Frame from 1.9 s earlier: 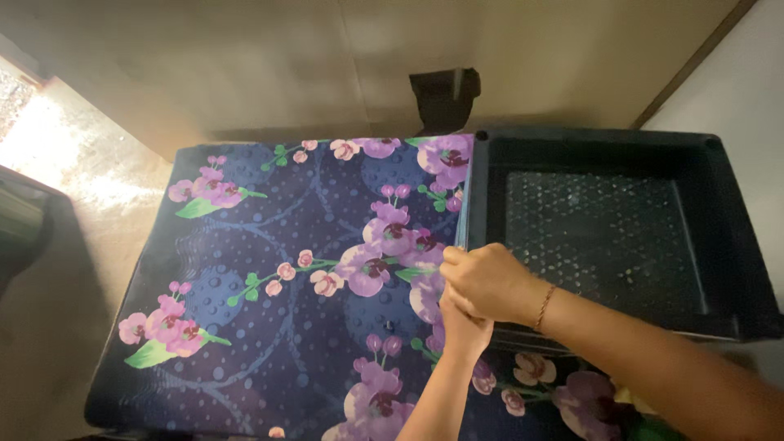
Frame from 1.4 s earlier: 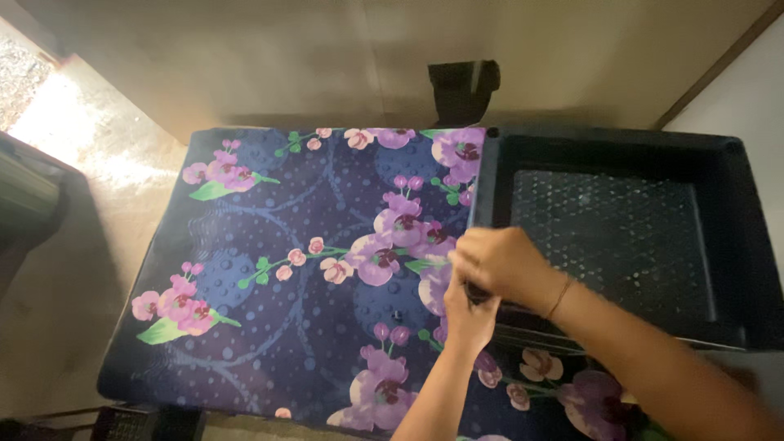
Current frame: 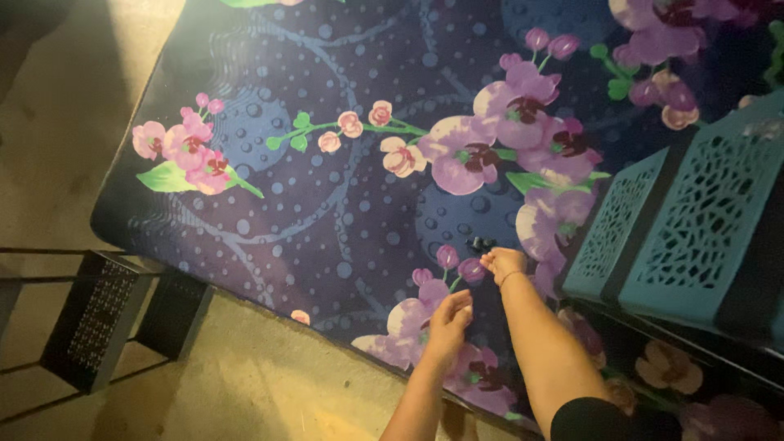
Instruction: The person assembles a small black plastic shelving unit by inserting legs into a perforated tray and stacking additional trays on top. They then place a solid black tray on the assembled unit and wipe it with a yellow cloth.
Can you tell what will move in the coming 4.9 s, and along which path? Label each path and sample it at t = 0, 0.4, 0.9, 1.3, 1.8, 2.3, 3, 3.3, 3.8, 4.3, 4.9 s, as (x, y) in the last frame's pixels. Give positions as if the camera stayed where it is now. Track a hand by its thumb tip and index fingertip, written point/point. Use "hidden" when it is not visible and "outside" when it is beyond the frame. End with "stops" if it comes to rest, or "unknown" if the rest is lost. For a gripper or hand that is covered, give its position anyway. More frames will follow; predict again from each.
small black plastic peg: hidden hidden hidden hidden hidden hidden hidden hidden (506, 260) (481, 232) (493, 237)
left hand: (468, 309)/(468, 294) (489, 292)/(490, 275) outside unknown
right hand: (490, 243)/(487, 245) (485, 252)/(480, 251) outside unknown

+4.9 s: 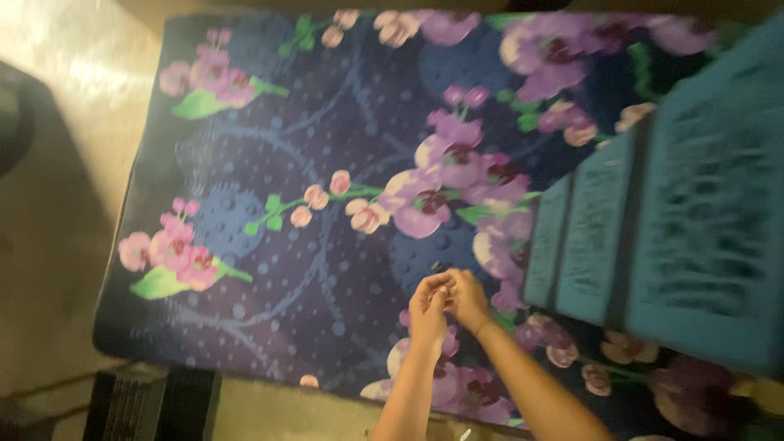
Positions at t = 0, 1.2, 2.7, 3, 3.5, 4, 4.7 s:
left hand: (443, 290)/(447, 279) (744, 276)/(661, 243) (677, 261)/(599, 240) (684, 267)/(614, 236) outside unknown
right hand: (445, 291)/(448, 279) outside outside outside outside unknown

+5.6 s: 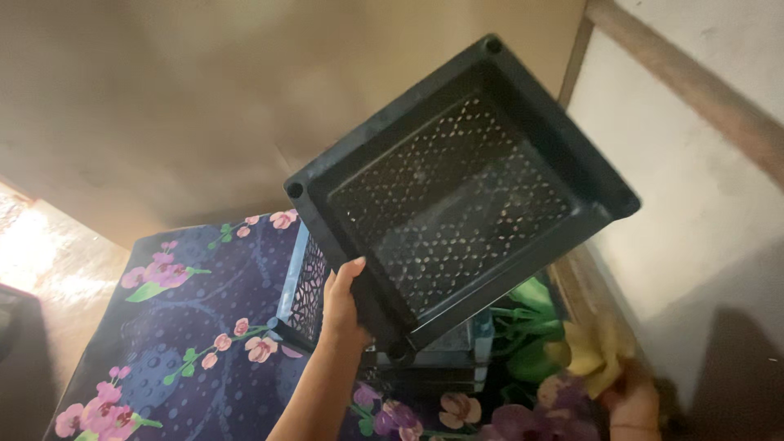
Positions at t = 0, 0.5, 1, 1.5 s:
black perforated plastic tray: (456, 202) (413, 224) (426, 246) (390, 243)
yellow cloth: (593, 353) (571, 232) (409, 161) (370, 172)
left hand: (360, 264)/(369, 256) (344, 292)/(329, 253) (324, 327)/(301, 265) (288, 314)/(265, 260)
right hand: (620, 353)/(617, 341) (612, 210)/(623, 195) (422, 198)/(422, 164) (404, 198)/(393, 185)

